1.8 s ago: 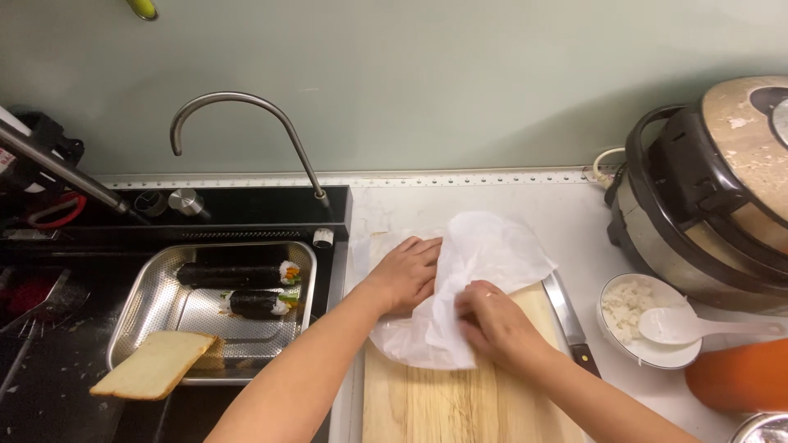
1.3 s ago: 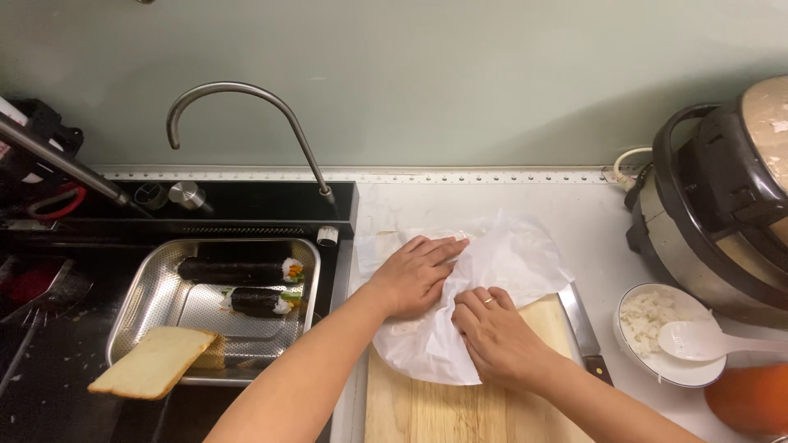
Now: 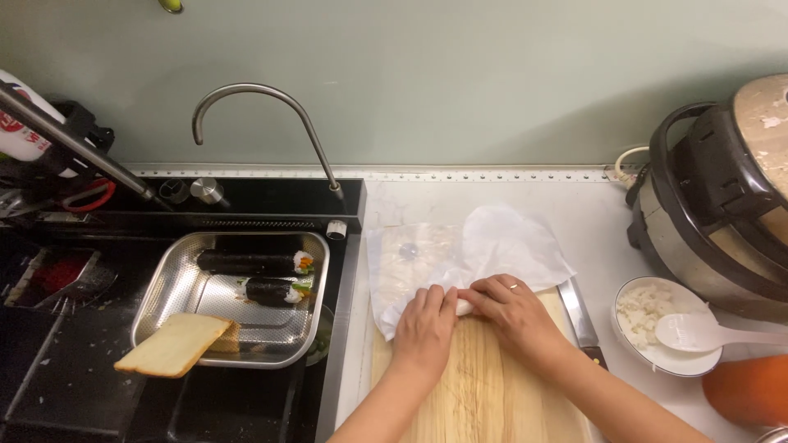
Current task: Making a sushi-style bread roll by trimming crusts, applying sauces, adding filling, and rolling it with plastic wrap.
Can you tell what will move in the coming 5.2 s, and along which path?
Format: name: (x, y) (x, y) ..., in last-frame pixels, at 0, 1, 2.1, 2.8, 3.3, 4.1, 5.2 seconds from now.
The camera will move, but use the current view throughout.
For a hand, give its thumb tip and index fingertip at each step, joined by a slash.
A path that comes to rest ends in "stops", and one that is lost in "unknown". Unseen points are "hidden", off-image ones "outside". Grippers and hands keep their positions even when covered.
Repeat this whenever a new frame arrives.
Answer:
rolled bread roll: (463, 305) (479, 293) (468, 274) (467, 269) (476, 279) (488, 293) (277, 297)
white plastic sheet: (465, 265) (469, 261) (461, 254) (461, 247) (464, 249) (491, 311) (483, 298)
left hand: (451, 316)/(453, 288) (464, 307)/(477, 283) (439, 295)/(454, 266) (445, 287)/(456, 260) (454, 278)/(454, 262) (485, 308)/(479, 278) (259, 298)/(273, 292)
right hand: (483, 317)/(463, 292) (509, 308)/(486, 279) (496, 283)/(476, 262) (500, 283)/(474, 257) (496, 255)/(465, 227) (521, 385)/(522, 375) (285, 322)/(295, 299)

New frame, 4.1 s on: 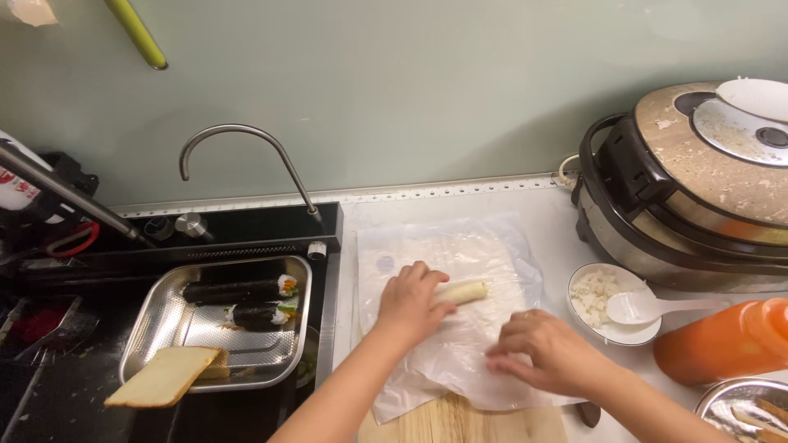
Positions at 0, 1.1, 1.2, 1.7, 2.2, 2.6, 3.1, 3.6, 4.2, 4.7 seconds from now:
rolled bread roll: (453, 294) (268, 317) (254, 328) (237, 347) (245, 351) (251, 354) (259, 358) stops
slice of white bread: (165, 377) (165, 377) (165, 377) (170, 386) (173, 388) (234, 320) (448, 314) (435, 323) (428, 312) (424, 307)
kitchen knife with wooden handle: (589, 411) (589, 411) (589, 411) (589, 411) (589, 411) (589, 411) (589, 411) (583, 332) (506, 331) (466, 322)
left hand: (453, 309)/(445, 282) (239, 322)/(253, 317) (202, 326)/(224, 324) (169, 344)/(165, 327) (156, 360)/(147, 350) (205, 308)/(223, 299) (436, 306)/(407, 261) (458, 382)/(462, 337) (454, 354)/(439, 283) (458, 345)/(438, 275)
right hand: (489, 374)/(490, 365) (266, 343)/(274, 320) (247, 350)/(255, 327) (245, 363)/(241, 339) (190, 371)/(174, 372) (272, 313)/(245, 295) (620, 392)/(618, 367) (576, 378)/(590, 323) (500, 346)/(498, 326) (475, 370)/(469, 306)

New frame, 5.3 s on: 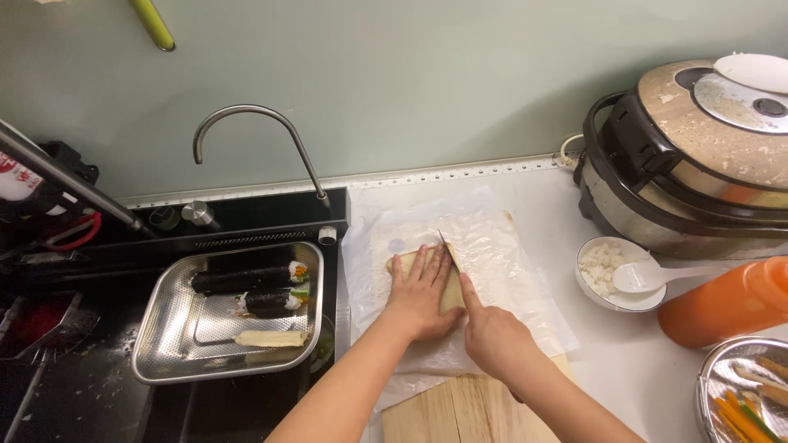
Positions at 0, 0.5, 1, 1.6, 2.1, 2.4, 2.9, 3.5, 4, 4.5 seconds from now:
slice of white bread: (428, 283) (428, 283) (428, 283) (436, 300) (442, 326) (435, 304) (429, 300) (429, 289) stops
kitchen knife with wooden handle: (465, 283) (473, 305) (494, 344) (514, 334) (509, 306) (507, 304) (514, 280) (488, 299) (464, 282) (474, 312)
left hand: (461, 314)/(445, 255) (464, 314)/(443, 257) (463, 317)/(444, 259) (447, 304)/(424, 247) (433, 368)/(464, 296) (458, 302)/(431, 255) (462, 341)/(455, 271) (467, 318)/(446, 254) (461, 310)/(444, 254) (461, 311)/(443, 256)
right hand: (470, 323)/(470, 274) (488, 355)/(482, 300) (514, 390)/(500, 326) (513, 352)/(512, 300) (504, 318)/(505, 272) (503, 317)/(504, 271) (503, 296)/(513, 254) (492, 323)/(490, 271) (470, 323)/(473, 277) (487, 364)/(483, 306)

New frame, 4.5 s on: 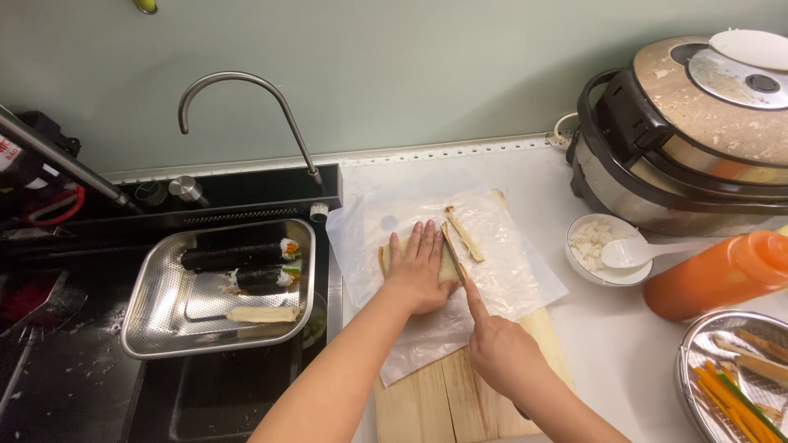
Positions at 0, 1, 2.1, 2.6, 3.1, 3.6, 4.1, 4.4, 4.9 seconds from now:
slice of white bread: (419, 266) (427, 282) (420, 265) (420, 265) (420, 265) (421, 286) (417, 277) stops
kitchen knife with wooden handle: (467, 285) (507, 298) (455, 265) (465, 291) (475, 309) (491, 302) (466, 291) (459, 290) (460, 296)
left hand: (454, 285)/(436, 231) (427, 252)/(420, 240) (447, 286)/(430, 232) (449, 286)/(429, 233) (449, 289)/(427, 232) (425, 271)/(405, 255) (448, 299)/(426, 246) stops
right hand: (479, 335)/(475, 279) (504, 313)/(506, 264) (458, 297)/(458, 250) (479, 338)/(473, 283) (493, 351)/(482, 291) (495, 320)/(488, 270) (478, 325)/(473, 270) (470, 327)/(465, 274) (479, 352)/(471, 294)

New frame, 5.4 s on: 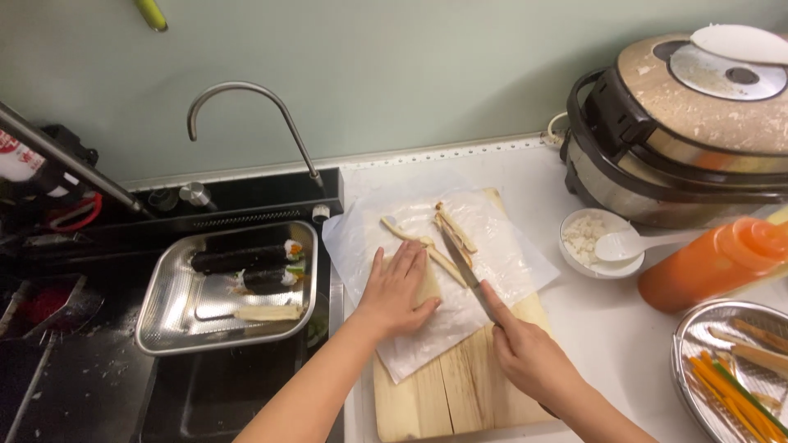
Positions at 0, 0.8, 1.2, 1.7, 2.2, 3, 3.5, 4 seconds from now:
slice of white bread: (406, 278) (410, 284) (410, 284) (410, 284) (410, 284) (410, 284) (416, 281) (406, 260)
kitchen knife with wooden handle: (483, 299) (449, 274) (495, 233) (498, 239) (510, 241) (526, 251) stops
bread crust strips: (454, 236) (454, 236) (454, 236) (460, 236) (467, 207) outside (733, 337) (733, 337)
left hand: (434, 302)/(419, 248) (426, 269)/(419, 244) (407, 236)/(413, 212) (467, 212)/(428, 201) (467, 223)/(456, 201) outside (446, 305)/(436, 269) (422, 272)/(420, 259)
right hand: (495, 330)/(486, 277) (469, 315)/(454, 262) (500, 271)/(494, 220) (503, 263)/(502, 224) (507, 257)/(506, 222) outside (507, 298)/(492, 271) (442, 356)/(445, 309)

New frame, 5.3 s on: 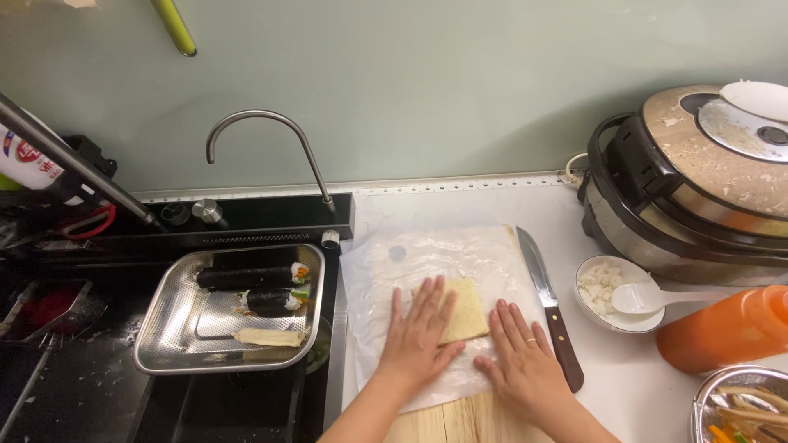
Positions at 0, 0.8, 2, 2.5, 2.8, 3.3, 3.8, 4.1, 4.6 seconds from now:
white plastic sheet: (443, 308) (463, 307) stops
slice of white bread: (451, 311) (450, 311) (456, 320) (467, 321) stops
pale yellow squeeze bottle: outside outside outside outside outside outside (676, 335) (556, 262) (620, 128)
left hand: (463, 344)/(451, 290) (450, 340)/(443, 294) (460, 363)/(443, 290) (474, 355)/(478, 305) (609, 346)/(608, 281) (600, 310)/(592, 250) (553, 320)/(574, 248) (509, 320)/(496, 261) (480, 364)/(436, 270)
right hand: (481, 359)/(495, 310) (460, 340)/(457, 292) (463, 346)/(460, 299) (772, 342)/(739, 334) outside outside (639, 308)/(586, 297) (570, 297)/(522, 292) (575, 176)/(568, 140)

